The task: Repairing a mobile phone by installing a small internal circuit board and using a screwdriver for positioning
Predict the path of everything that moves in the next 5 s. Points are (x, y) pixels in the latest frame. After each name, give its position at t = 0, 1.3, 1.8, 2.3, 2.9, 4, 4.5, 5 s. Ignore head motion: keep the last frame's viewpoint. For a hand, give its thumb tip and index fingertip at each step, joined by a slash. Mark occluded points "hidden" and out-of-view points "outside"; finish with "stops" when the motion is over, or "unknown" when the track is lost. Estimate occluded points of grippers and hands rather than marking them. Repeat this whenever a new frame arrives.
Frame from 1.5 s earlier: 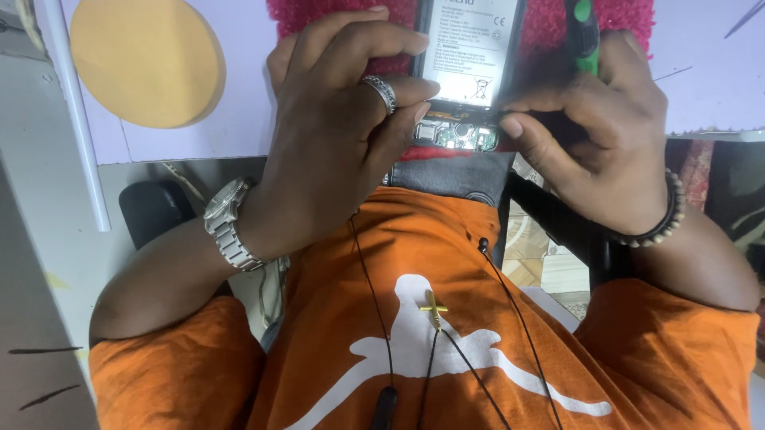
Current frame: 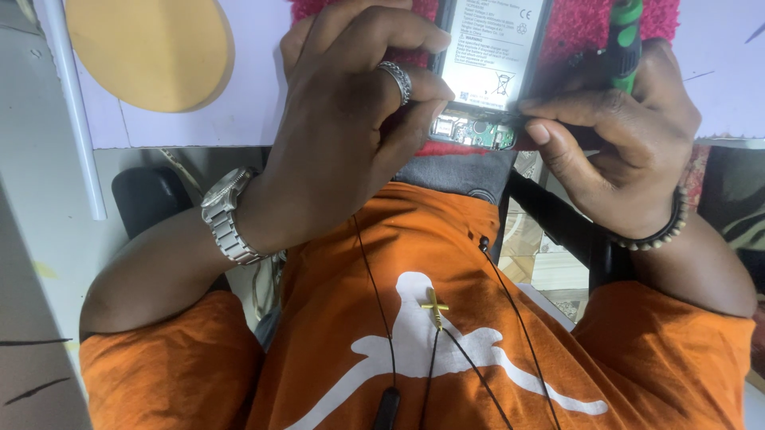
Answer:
green and black screwdriver: (625, 26) (635, 26) (635, 27) (632, 25) (629, 26) (724, 19) (702, 6) (697, 11)
small green circuit board: hidden hidden hidden hidden hidden (590, 57) (586, 60) (575, 75)
opened black Tecno phone: (490, 42) (491, 40) (490, 40) (489, 40) (489, 40) (497, 28) stops
left hand: (444, 98)/(426, 102) (440, 93)/(429, 94) (437, 97)/(427, 101) (440, 90)/(426, 99) (434, 89)/(424, 96) (435, 88)/(438, 87) (433, 87)/(438, 85) (455, 96)/(451, 101)
right hand: (535, 120)/(537, 103) (536, 117)/(538, 102) (535, 120)/(539, 107) (535, 119)/(539, 104) (527, 117)/(536, 98) (601, 96)/(631, 49) (589, 75)/(614, 35) (582, 87)/(608, 66)

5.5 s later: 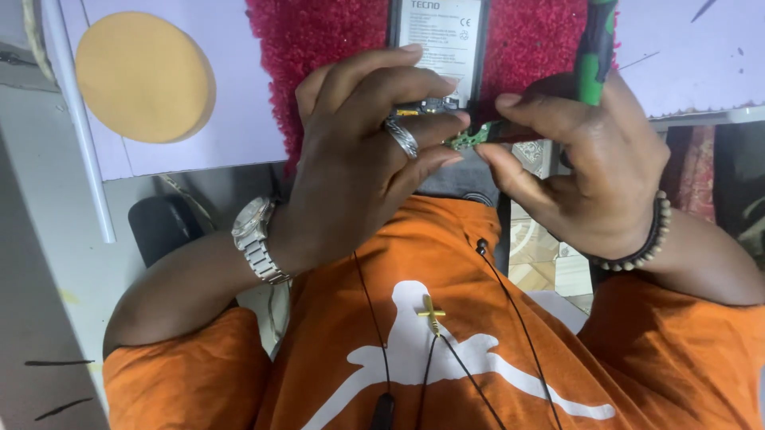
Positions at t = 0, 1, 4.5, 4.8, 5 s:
green and black screwdriver: (596, 36) (629, 46) hidden outside (671, 95)
small green circuit board: (475, 136) (470, 139) (421, 61) (421, 67) (431, 83)
left hand: (463, 152)/(459, 121) (453, 143)/(458, 118) (407, 79)/(410, 48) (411, 85)/(410, 55) (416, 96)/(424, 58)
right hand: (476, 140)/(520, 105) (474, 147)/(514, 125) outside (669, 199)/(572, 173) (442, 123)/(482, 50)

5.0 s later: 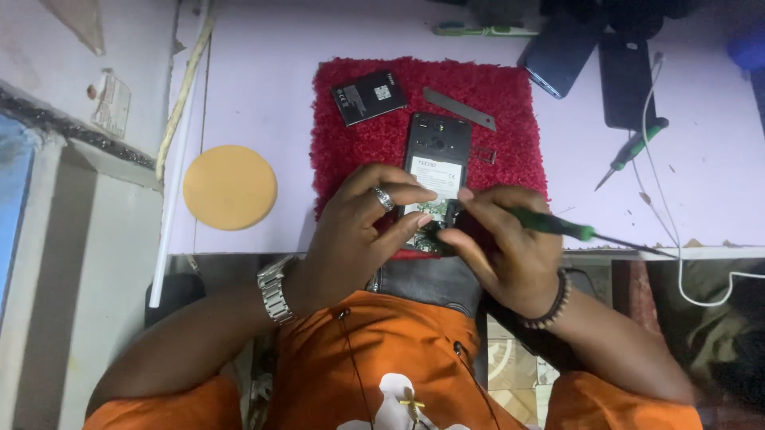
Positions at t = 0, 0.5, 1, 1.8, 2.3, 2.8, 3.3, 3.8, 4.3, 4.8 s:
green and black screwdriver: (576, 231) (570, 203) (559, 215) (575, 208) (571, 215) (576, 210) (579, 208) (577, 209) (573, 210) (569, 210)
right hand: (440, 234)/(468, 195) (442, 226)/(459, 195) (441, 237)/(459, 205) (449, 228)/(465, 209) stops

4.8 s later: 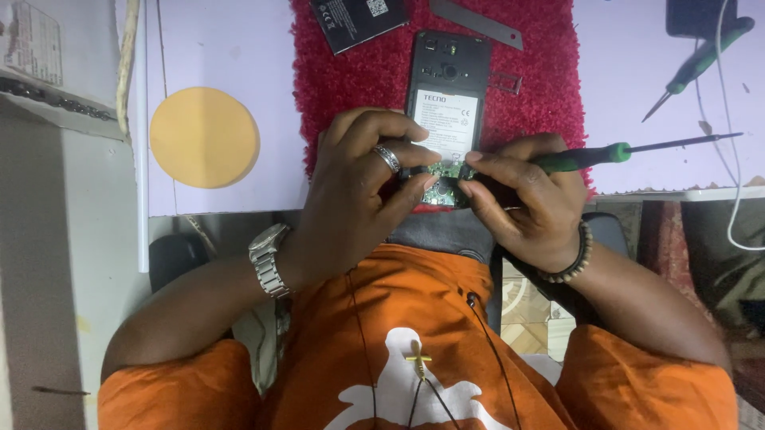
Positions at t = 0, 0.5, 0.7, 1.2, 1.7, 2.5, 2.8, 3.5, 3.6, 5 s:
green and black screwdriver: (611, 153) (609, 148) (606, 148) (617, 139) (615, 135) (609, 135) (606, 135) (576, 296) (569, 300) (625, 205)
small green circuit board: (448, 170) (452, 169) (450, 170) (452, 167) (452, 169) (452, 173) (451, 173) (458, 190) (456, 191) (454, 185)
left hand: (433, 176)/(433, 155) (436, 175)/(434, 155) (435, 172)/(433, 155) (437, 176)/(436, 151) (440, 180)/(435, 154) (438, 177)/(434, 159) (437, 175)/(436, 166) (445, 201)/(443, 168) (443, 199)/(443, 172) (433, 186)/(447, 168)
right hand: (463, 177)/(476, 158) (463, 178)/(475, 159) (459, 181)/(475, 163) (466, 174)/(480, 156) (465, 176)/(478, 157) (467, 181)/(477, 160) (470, 177)/(473, 166) (473, 206)/(496, 222) (472, 208)/(500, 229) (444, 209)/(490, 176)

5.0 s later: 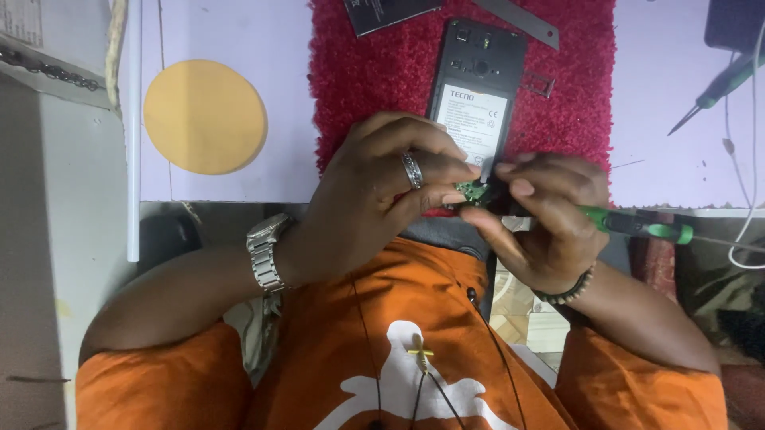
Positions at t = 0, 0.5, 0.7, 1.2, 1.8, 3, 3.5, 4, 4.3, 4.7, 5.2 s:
green and black screwdriver: (663, 229) (677, 193) (675, 192) (663, 209) (670, 202) (715, 134) (706, 105) (665, 289) (592, 213) (574, 218) (546, 229)
small green circuit board: (478, 191) (495, 168) (495, 167) (488, 169) (492, 173) (536, 131) (532, 127) (539, 130) stops
narrow black plastic phone cover piece: hidden (458, 179) (453, 180) (454, 178) (463, 184) (406, 116) (406, 120) stops
left hand: (456, 191)/(475, 174) (441, 179)/(447, 145) (426, 186)/(429, 151) (429, 181)/(420, 165) (434, 184)/(421, 187) (376, 132)/(362, 128) (427, 190)/(419, 179) (444, 212)/(471, 180) (448, 217)/(465, 187) (444, 210)/(466, 186) (450, 204)/(467, 182)
right hand: (461, 213)/(519, 185) (501, 180)/(536, 171) (500, 179)/(530, 168) (487, 183)/(520, 178) (495, 188)/(529, 181) (538, 142)/(562, 154) (539, 138)/(558, 140) (652, 279)/(712, 245) (628, 213)/(586, 209) (603, 211)/(571, 206) (549, 250)/(545, 214)

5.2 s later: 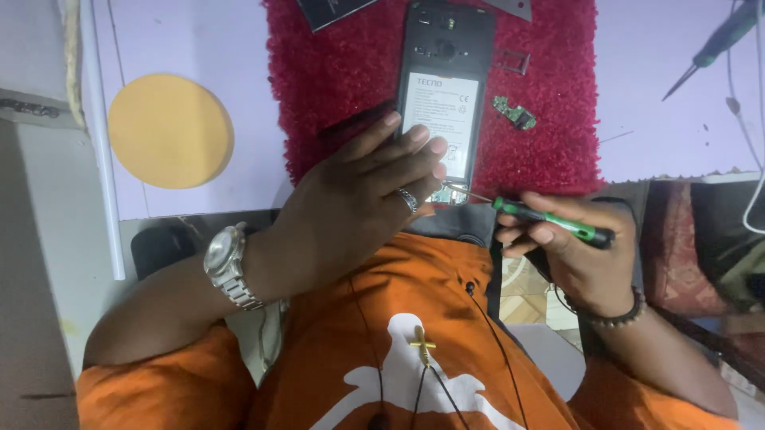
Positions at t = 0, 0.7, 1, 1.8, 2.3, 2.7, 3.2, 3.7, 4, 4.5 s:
green and black screwdriver: (532, 215) (534, 207) (561, 209) (521, 215) (484, 226) (455, 227) (463, 227) (496, 193) (484, 202) (449, 231)
left hand: (426, 197)/(441, 174) (422, 190)/(453, 173) (433, 191)/(448, 167) (446, 157)/(437, 171) (439, 162)/(430, 168) (435, 160)/(435, 169) (442, 160)/(439, 168) (441, 152)/(434, 168) (449, 152)/(435, 167) (443, 154)/(429, 171)
right hand: (536, 237)/(530, 199) (544, 230)/(531, 190) (637, 245)/(573, 200) (501, 195)/(485, 184) (474, 188)/(484, 190) (466, 195)/(490, 204) (475, 194)/(470, 189) (473, 200)/(465, 172) (476, 199)/(466, 178) (472, 196)/(489, 213)

